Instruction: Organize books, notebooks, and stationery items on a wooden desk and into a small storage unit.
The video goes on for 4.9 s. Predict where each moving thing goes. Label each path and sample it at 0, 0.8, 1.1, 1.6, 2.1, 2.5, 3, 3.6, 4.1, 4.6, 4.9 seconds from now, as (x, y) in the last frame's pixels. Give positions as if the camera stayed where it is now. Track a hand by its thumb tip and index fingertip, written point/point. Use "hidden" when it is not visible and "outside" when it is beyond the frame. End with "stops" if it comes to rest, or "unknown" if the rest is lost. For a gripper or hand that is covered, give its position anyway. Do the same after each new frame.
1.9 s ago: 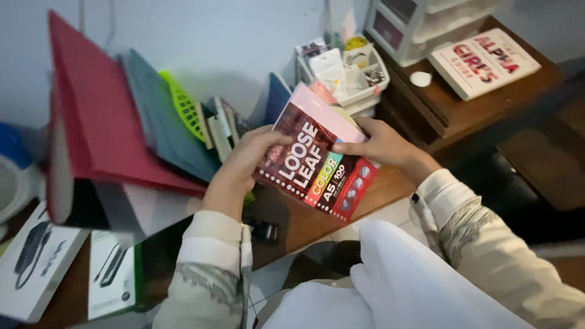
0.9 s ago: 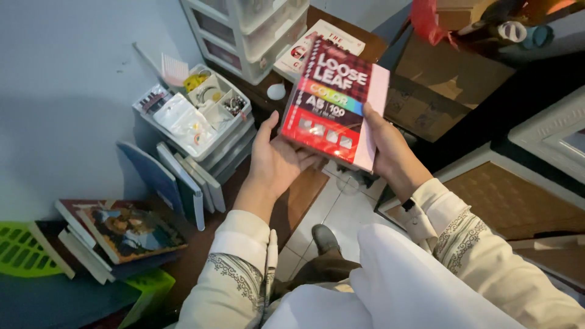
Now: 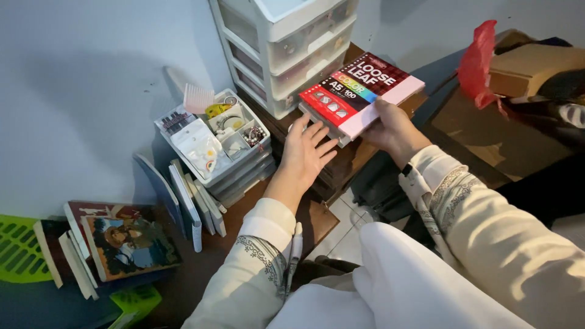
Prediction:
red loose leaf paper pack: (361, 94) (342, 110) stops
white spiral notebook with blue book: (174, 199) (174, 199) (174, 199) (150, 205) (143, 206) (132, 218) (126, 253) (146, 277) (187, 275) (252, 232) (319, 198)
left hand: (304, 116)/(322, 123) (203, 199)/(212, 195) (145, 244)/(156, 239) (156, 247)/(145, 231) (161, 227)/(139, 218) (135, 232)/(127, 235) (101, 262)/(92, 266) (52, 313)/(59, 294) (97, 293)/(119, 271) (185, 266)/(211, 244) (271, 253)/(272, 234)
right hand: (379, 98)/(365, 95) (268, 168)/(285, 192) (197, 234)/(210, 230) (160, 221)/(179, 210) (147, 205)/(159, 216) (173, 207)/(175, 217) (177, 222)/(178, 228) (147, 277)/(163, 249) (193, 279)/(203, 280) (280, 238)/(281, 243) (353, 216)/(358, 200)

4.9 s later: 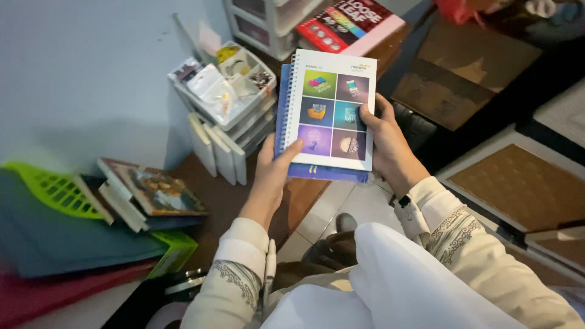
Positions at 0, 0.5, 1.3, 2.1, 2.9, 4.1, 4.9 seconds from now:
white spiral notebook with blue book: (329, 111) (364, 55) outside (354, 13) stops
bunch of pale blue and white planners: (218, 149) (218, 149) (218, 149) (218, 149) (218, 149) (193, 162) (241, 181)
left hand: (299, 142)/(296, 134) (314, 60)/(322, 64) (312, 24)/(313, 31) (267, 104)/(269, 102) (185, 168)/(178, 165) (184, 153)/(157, 147) (186, 164)/(175, 147)
right hand: (365, 104)/(366, 94) (388, 58)/(385, 50) (366, 15)/(362, 17) (318, 57)/(327, 66) (221, 159)/(225, 151) (228, 184)/(223, 167) (227, 135)/(232, 132)

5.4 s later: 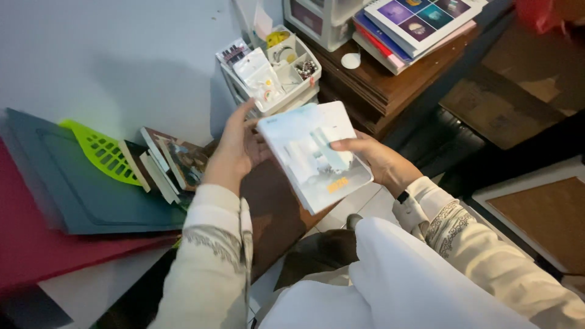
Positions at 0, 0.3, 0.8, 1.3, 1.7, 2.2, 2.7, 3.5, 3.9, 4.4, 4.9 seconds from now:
bunch of pale blue and white planners: (314, 155) (320, 156) (318, 114) (327, 113) (378, 55) outside (407, 3) (414, 5) stops
left hand: (253, 100)/(275, 118) (307, 132)/(299, 124) (265, 143)/(298, 125) (289, 114)/(311, 102) (319, 53)/(357, 46) outside/(365, 10) outside/(358, 14) (289, 118)/(293, 115) (235, 171)/(235, 167) (225, 168)/(229, 167) (229, 163)/(240, 169)
right hand: (335, 144)/(330, 133) (338, 149)/(326, 128) (326, 133)/(326, 105) (342, 113)/(343, 89) (419, 17)/(414, 18) outside outside (345, 78)/(351, 71) (273, 153)/(277, 148) (262, 158)/(256, 157) (249, 156)/(249, 154)

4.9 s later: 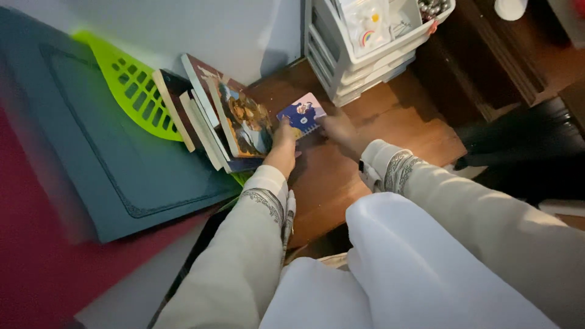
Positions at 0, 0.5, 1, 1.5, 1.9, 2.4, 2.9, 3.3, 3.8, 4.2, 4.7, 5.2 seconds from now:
red loose leaf paper pack: (577, 13) (577, 13) (577, 13) (577, 13) (577, 13) outside outside outside outside outside stops
small purple spiral notepad: (302, 115) (321, 141) (452, 136) (556, 81) (550, 64) (535, 24) outside outside outside (570, 11) (571, 58) (576, 46)
left hand: (285, 118)/(294, 127) (312, 148)/(305, 141) (445, 131)/(426, 108) (562, 77)/(546, 69) (556, 66)/(550, 63) (541, 3)/(534, 6) outside outside outside outside (577, 53)/(554, 56) (428, 122)/(422, 119)
right hand: (317, 118)/(314, 113) (341, 146)/(337, 152) (522, 143)/(509, 145) outside outside outside outside outside outside outside outside (564, 85)/(559, 87)

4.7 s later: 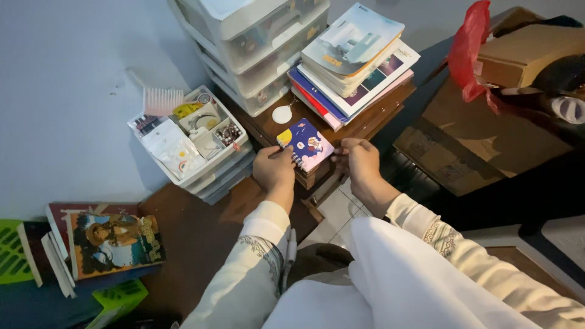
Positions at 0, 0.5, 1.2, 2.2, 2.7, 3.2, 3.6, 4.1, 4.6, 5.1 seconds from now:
small purple spiral notepad: (305, 144) (308, 133) stops
illustrated Puzzle novel with second book: (114, 241) (114, 241) (114, 241) (86, 230) (124, 224) (138, 214) (152, 213) (151, 236) (209, 226) (328, 118)
left hand: (290, 148)/(283, 150) (222, 211)/(222, 208) (47, 310)/(29, 300) (60, 267)/(34, 246) (72, 246)/(45, 238) (101, 258)/(90, 252) (151, 259)/(119, 235) (128, 259)/(128, 260) (151, 213)/(168, 211) (248, 127)/(276, 135)
right hand: (346, 143)/(343, 141) (273, 173)/(274, 174) (117, 264)/(96, 244) (65, 256)/(50, 242) (95, 232)/(111, 223) (130, 225)/(133, 211) (125, 233)/(138, 213) (147, 214)/(161, 206) (200, 220)/(203, 216) (347, 123)/(327, 123)

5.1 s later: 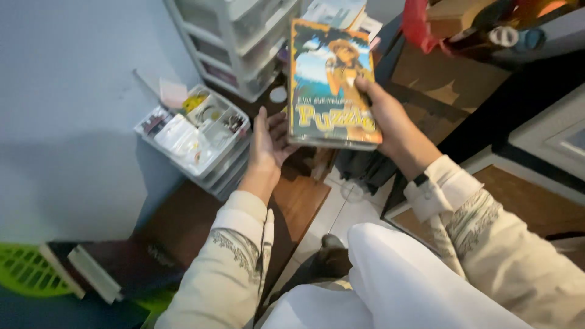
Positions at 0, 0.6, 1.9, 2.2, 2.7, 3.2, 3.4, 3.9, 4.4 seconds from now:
illustrated Puzzle novel with second book: (335, 85) outside (335, 11) stops
bunch of dark-covered books: (128, 265) (128, 265) (128, 265) (128, 265) (128, 265) (128, 265) (126, 245) (142, 230) (149, 221)
left hand: (262, 110)/(286, 115) (284, 12)/(291, 27) (226, 176)/(227, 173) (178, 241)/(171, 238) (137, 320)/(99, 320) (137, 321)/(90, 312) (140, 305)/(93, 298) (135, 295)/(81, 299) (155, 290)/(126, 274)
right hand: (360, 79)/(339, 86) outside (279, 122)/(288, 140) (216, 192)/(230, 204) (166, 283)/(126, 274) (121, 290)/(104, 274) (103, 284)/(109, 269) (116, 258)/(110, 248) (116, 260)/(114, 208)

